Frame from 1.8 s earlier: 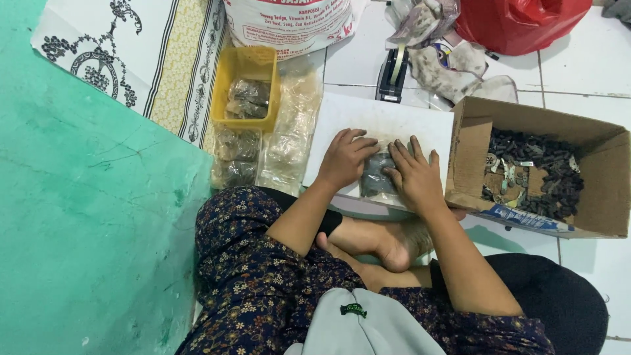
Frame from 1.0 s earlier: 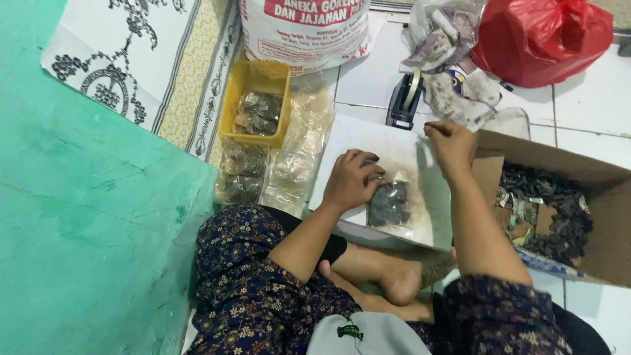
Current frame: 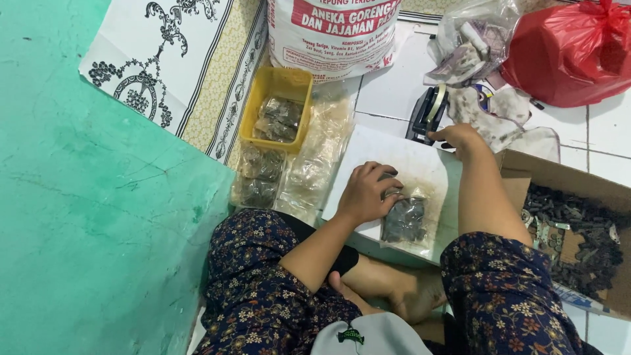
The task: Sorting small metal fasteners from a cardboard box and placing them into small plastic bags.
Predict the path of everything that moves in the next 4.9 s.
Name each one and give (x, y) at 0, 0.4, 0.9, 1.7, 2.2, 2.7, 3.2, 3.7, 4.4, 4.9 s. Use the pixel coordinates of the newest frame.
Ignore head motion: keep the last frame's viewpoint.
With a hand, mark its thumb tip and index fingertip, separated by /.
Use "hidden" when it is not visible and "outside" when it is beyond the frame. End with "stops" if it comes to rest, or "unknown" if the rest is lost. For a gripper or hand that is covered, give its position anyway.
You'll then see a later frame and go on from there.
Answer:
left hand: (396, 196)/(399, 187) (396, 196)/(399, 187) (396, 197)/(398, 187) (396, 195)/(398, 186) (395, 195)/(398, 186) (397, 191)/(401, 181) (403, 199)/(401, 191) (381, 199)/(388, 198) (403, 209)/(398, 202) (389, 210)/(392, 199)
right hand: (437, 137)/(446, 139) (427, 147)/(439, 145) (443, 147)/(450, 147) (411, 199)/(416, 197) (402, 201)/(432, 192) (409, 196)/(434, 178) (398, 234)/(419, 224) (406, 244)/(409, 228) (441, 223)/(452, 207) (432, 226)/(442, 209)

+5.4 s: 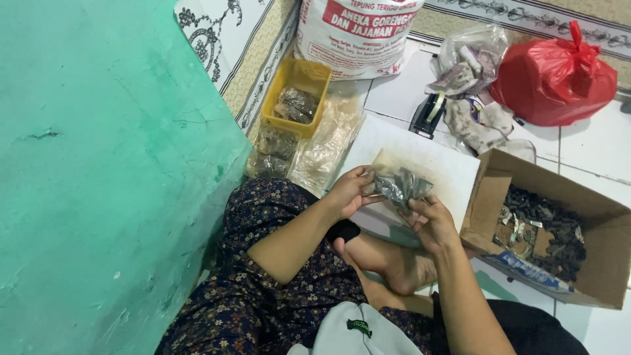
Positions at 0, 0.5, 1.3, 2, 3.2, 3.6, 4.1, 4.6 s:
small clear plastic bag of dark fasteners: (400, 186) (349, 145) (290, 99) (292, 100) (292, 120) stops
left hand: (374, 172)/(379, 169) (324, 123)/(324, 119) (280, 96)/(259, 86) (295, 105)/(285, 102) (512, 243)/(514, 243) (507, 243)/(506, 244) (506, 238)/(509, 238) (519, 233)/(522, 235)
right hand: (412, 201)/(415, 188) (361, 142)/(361, 138) (299, 107)/(303, 98) (309, 115)/(304, 112) (551, 258)/(552, 254) (516, 257)/(511, 251) (517, 245)/(514, 242) (534, 236)/(528, 237)

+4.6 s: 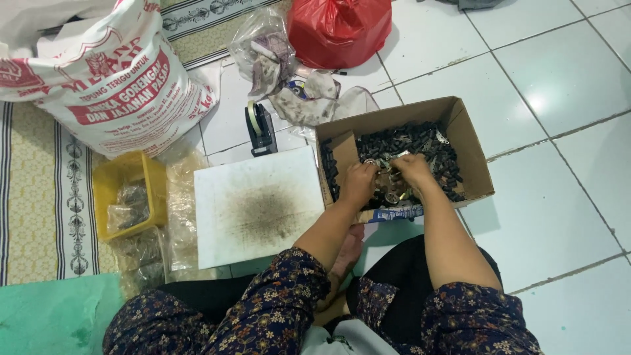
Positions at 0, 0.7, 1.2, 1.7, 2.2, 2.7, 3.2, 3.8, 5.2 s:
small dark metal fastener: hidden (303, 207) (306, 208) (309, 208) (308, 208) (311, 210) (311, 212) (315, 213) (193, 181)
left hand: (372, 171)/(377, 171) (307, 213)/(298, 200) (308, 216)/(299, 203) (308, 217)/(299, 204) (306, 215)/(295, 204) (308, 216)/(297, 208) (308, 217)/(297, 207) (310, 221)/(301, 207) (193, 195)/(173, 177)
right hand: (393, 160)/(392, 163) (314, 199)/(313, 190) (312, 205)/(306, 199) (315, 208)/(311, 203) (310, 209)/(308, 204) (313, 212)/(314, 206) (313, 214)/(316, 210) (319, 215)/(322, 210) (200, 181)/(198, 176)

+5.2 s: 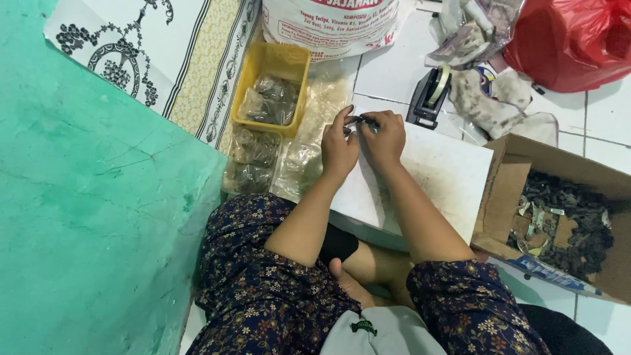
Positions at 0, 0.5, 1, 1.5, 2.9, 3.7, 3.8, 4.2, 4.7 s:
small dark metal fastener: hidden hidden hidden hidden hidden (542, 227) (529, 231) (435, 239) (444, 237)
left hand: (354, 136)/(351, 107) (368, 142)/(375, 120) (540, 243)/(553, 234) (502, 237)/(505, 231) (544, 229)/(548, 222) (534, 233)/(532, 225) (529, 235)/(519, 230) (435, 243)/(422, 235) (439, 243)/(439, 231)
right hand: (362, 124)/(364, 118) (421, 151)/(424, 139) (592, 243)/(599, 236) (533, 246)/(528, 247) (537, 235)/(542, 223) (566, 229)/(572, 233) (548, 230)/(559, 233) (471, 233)/(477, 225) (451, 238)/(456, 230)

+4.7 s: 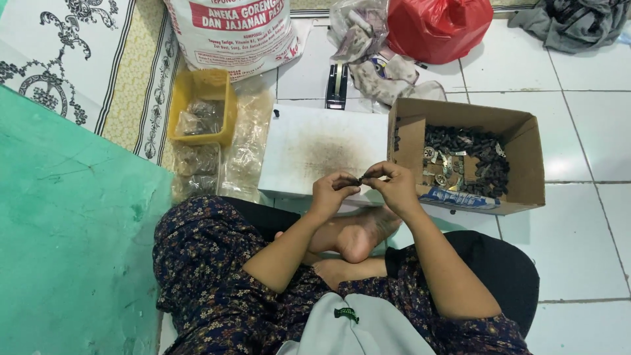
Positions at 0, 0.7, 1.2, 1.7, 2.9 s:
small dark metal fastener: (360, 181) (363, 188) (367, 193) (364, 183) (287, 125)
left hand: (359, 188)/(357, 179) (361, 194)/(360, 183) (364, 198)/(362, 190) (364, 188)/(358, 180) (277, 115)/(276, 110)
right hand: (365, 180)/(366, 171) (365, 193)/(365, 184) (368, 196)/(368, 190) (366, 189)/(366, 181) (280, 127)/(281, 121)

